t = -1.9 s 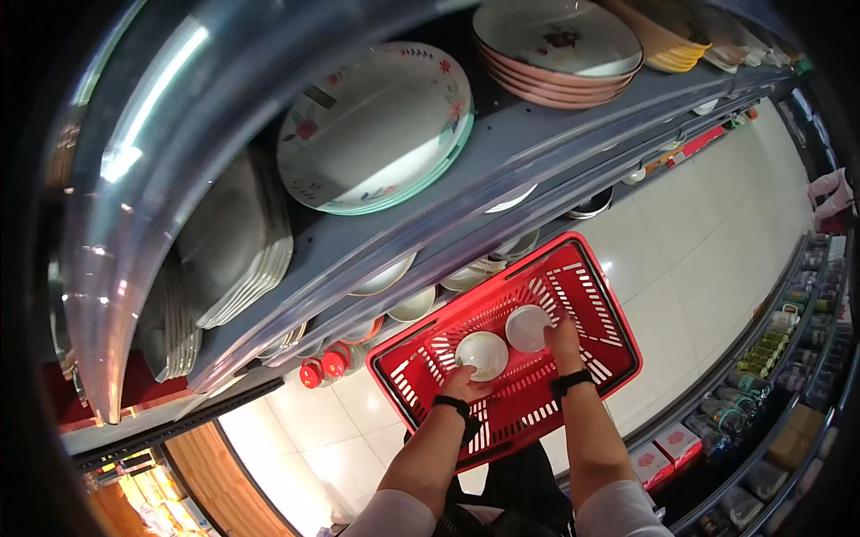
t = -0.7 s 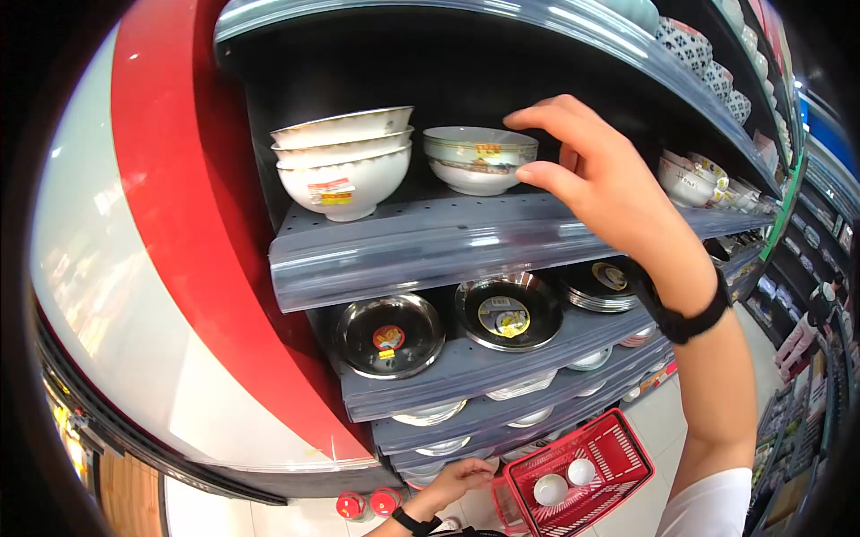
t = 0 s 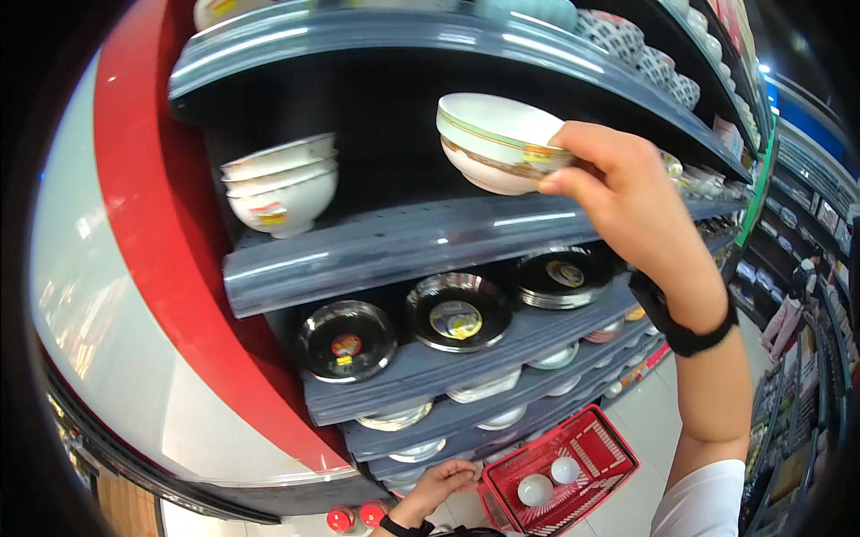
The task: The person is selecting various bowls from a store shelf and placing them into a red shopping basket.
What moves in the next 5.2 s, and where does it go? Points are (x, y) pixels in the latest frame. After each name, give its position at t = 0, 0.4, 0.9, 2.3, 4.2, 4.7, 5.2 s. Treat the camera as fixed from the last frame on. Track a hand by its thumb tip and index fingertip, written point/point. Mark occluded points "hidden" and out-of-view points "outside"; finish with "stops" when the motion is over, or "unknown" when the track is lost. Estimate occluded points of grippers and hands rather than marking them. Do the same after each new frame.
white bowl with green patterned rim: (503, 142) (599, 404) (566, 480) (521, 481) stops
small white bowl with yellow sticker: hidden hidden hidden hidden (664, 175) (681, 171) (700, 168)
left hand: (468, 465)/(476, 460) (528, 438)/(545, 452) (554, 487)/(553, 481) (536, 500)/(521, 498) unknown
right hand: (563, 181)/(573, 160) (619, 433)/(620, 423) (581, 496)/(579, 490) (602, 500)/(600, 491) unknown

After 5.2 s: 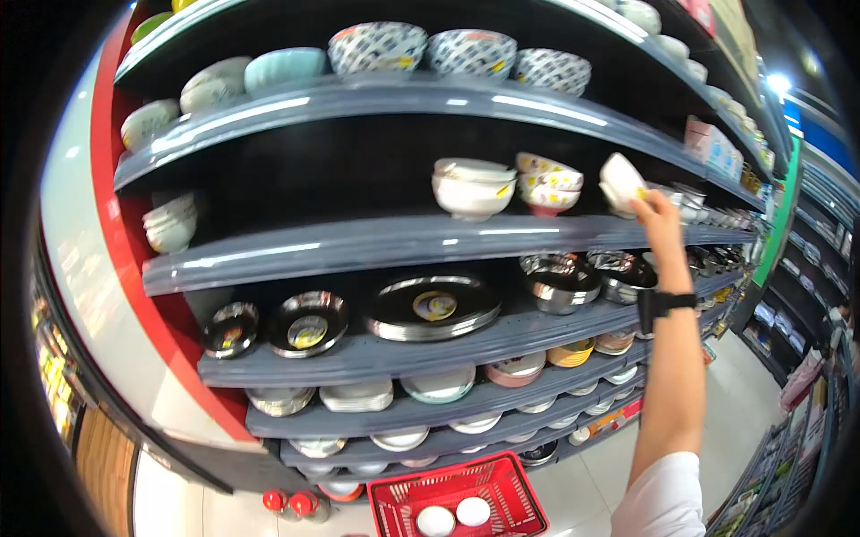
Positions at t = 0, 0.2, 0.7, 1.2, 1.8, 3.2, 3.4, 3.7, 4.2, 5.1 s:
small white bowl with yellow sticker: (622, 184) (625, 247) (436, 506) (432, 517) stops
white bowl with gray floral print: (629, 200) (629, 200) (629, 200) (629, 200) (629, 200) (629, 200) (629, 200) (629, 200) (625, 200) (494, 515)
left hand: outside/(365, 536) (368, 529)/(375, 529) (426, 509)/(431, 515) (421, 521)/(415, 517) (423, 524)/(423, 527) unknown
right hand: (635, 203)/(637, 203) (631, 285)/(632, 281) (447, 520)/(449, 514) (452, 535)/(450, 524) outside/(472, 533) unknown

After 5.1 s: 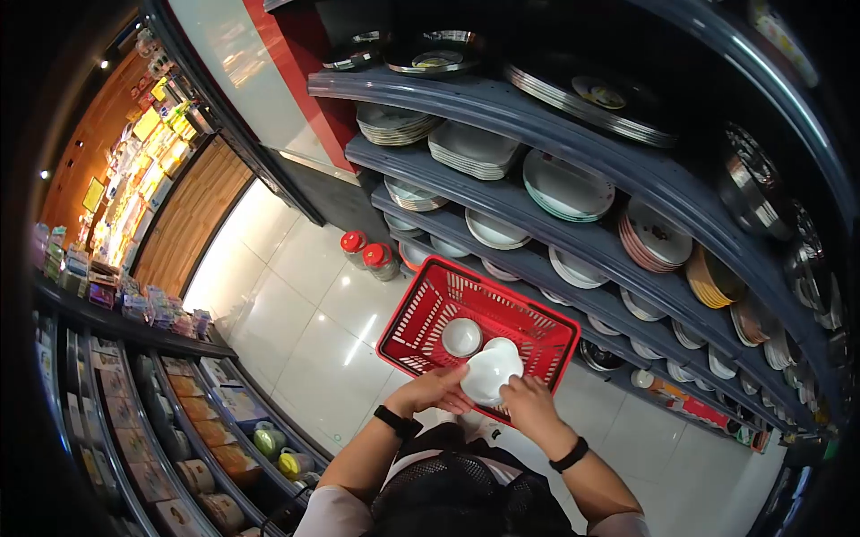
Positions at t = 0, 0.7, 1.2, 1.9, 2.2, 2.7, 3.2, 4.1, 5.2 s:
white bowl with gray floral print: (492, 376) (462, 335) stops
cartoon bowl with pink base: (501, 346) (501, 346) (501, 346) (503, 358) (505, 359) (508, 354) (517, 365) (419, 304) outside
cartoon bowl with pink base: hidden hidden hidden (503, 361) (504, 361) (499, 354) (504, 364) (356, 309) (280, 51)
left hand: (464, 367)/(471, 379) (446, 336)/(438, 323) (446, 342)/(436, 325) (429, 369)/(428, 361) (427, 365)/(427, 359) (457, 371)/(453, 360) (509, 364)/(502, 334) (332, 264)/(417, 277) (245, 49)/(325, 34)
right hand: (507, 398)/(507, 392) (504, 404)/(511, 384) (501, 395)/(508, 378) (507, 361)/(514, 360) (512, 360)/(515, 349) (512, 357)/(513, 348) (524, 362)/(519, 350) (353, 341)/(361, 292) outside

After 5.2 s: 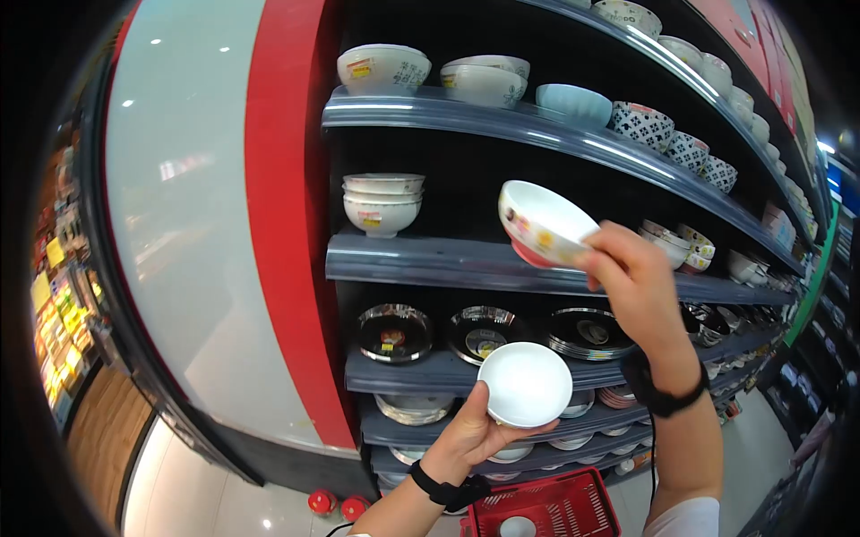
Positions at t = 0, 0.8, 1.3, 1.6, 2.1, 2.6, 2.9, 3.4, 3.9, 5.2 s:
white bowl with gray floral print: (517, 528) (517, 528) (517, 528) (517, 528) (517, 528) (517, 528) (517, 528) (517, 528) (517, 528) (585, 493)
cartoon bowl with pink base: (547, 226) (473, 218) stops
cartoon bowl with pink base: (524, 385) (470, 379) (472, 360) (489, 309) (466, 186) (468, 208) (464, 222) hidden hidden hidden
left hand: (472, 381)/(527, 360) (414, 355)/(474, 358) (422, 339)/(484, 340) (409, 332)/(484, 309) (474, 473)/(495, 467) (454, 467)/(472, 462) (458, 466)/(473, 462) (481, 502)/(487, 497) outside/(482, 533) (575, 506)/(565, 481)
right hand: (583, 261)/(580, 257) (472, 221)/(478, 206) (482, 405)/(483, 387) (506, 344)/(504, 338) (480, 190)/(483, 185) (475, 200)/(478, 193) (477, 193)/(482, 195) (563, 423)/(560, 415) (543, 526)/(546, 520) (596, 519)/(598, 502)

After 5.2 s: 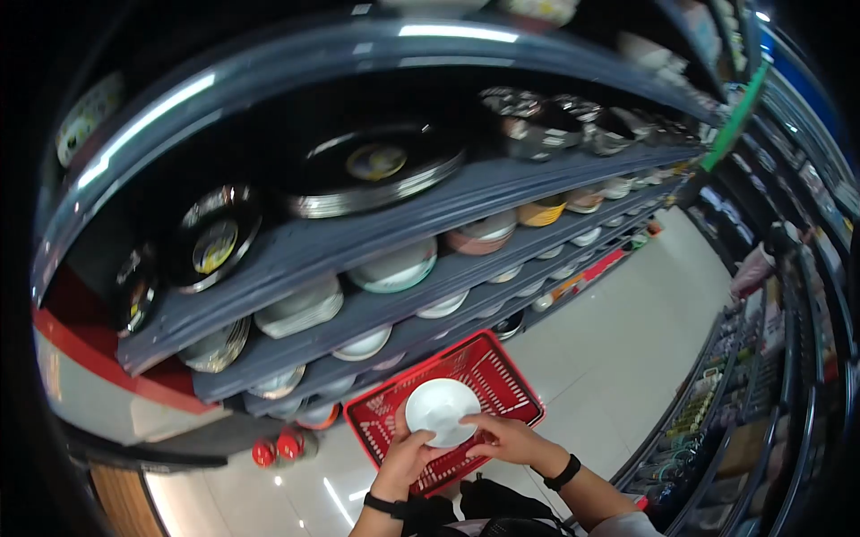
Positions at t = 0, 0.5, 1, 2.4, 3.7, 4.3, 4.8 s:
small white bowl with yellow sticker: hidden hidden (475, 433) (475, 433) (423, 432) (420, 432) (441, 422)
white bowl with gray floral print: (443, 412) (579, 317) (639, 42) (594, 48) stops
left hand: (431, 437)/(411, 398) (569, 357)/(513, 298) (570, 409)/(562, 397) (506, 470)/(501, 462) (415, 441)/(397, 442) (416, 440)/(393, 442) (433, 433)/(428, 419)
right hand: (469, 450)/(465, 424) (618, 335)/(627, 318) (645, 58)/(645, 54) (597, 175)/(594, 160) (431, 423)/(438, 426) (430, 424)/(435, 426) (457, 407)/(445, 389)

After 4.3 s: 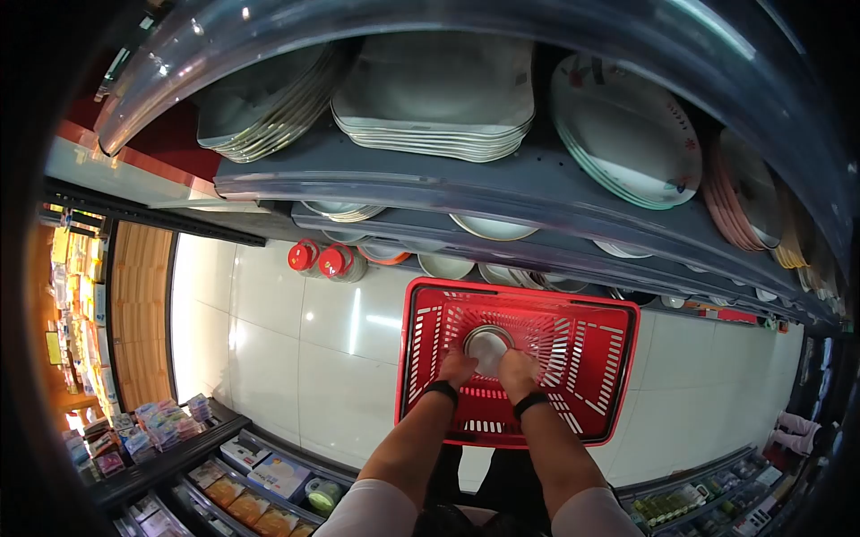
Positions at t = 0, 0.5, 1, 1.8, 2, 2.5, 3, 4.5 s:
small white bowl with yellow sticker: (486, 353) (531, 409) (745, 458) hidden hidden hidden hidden hidden
left hand: (474, 357)/(449, 337) (508, 408)/(515, 379) (728, 474)/(717, 427) outside/(540, 536) outside/(447, 523) (351, 516)/(371, 502) (381, 487)/(402, 479) (468, 353)/(449, 334)
right hand: (505, 356)/(507, 360) (570, 423)/(577, 383) (761, 480)/(765, 473) unknown

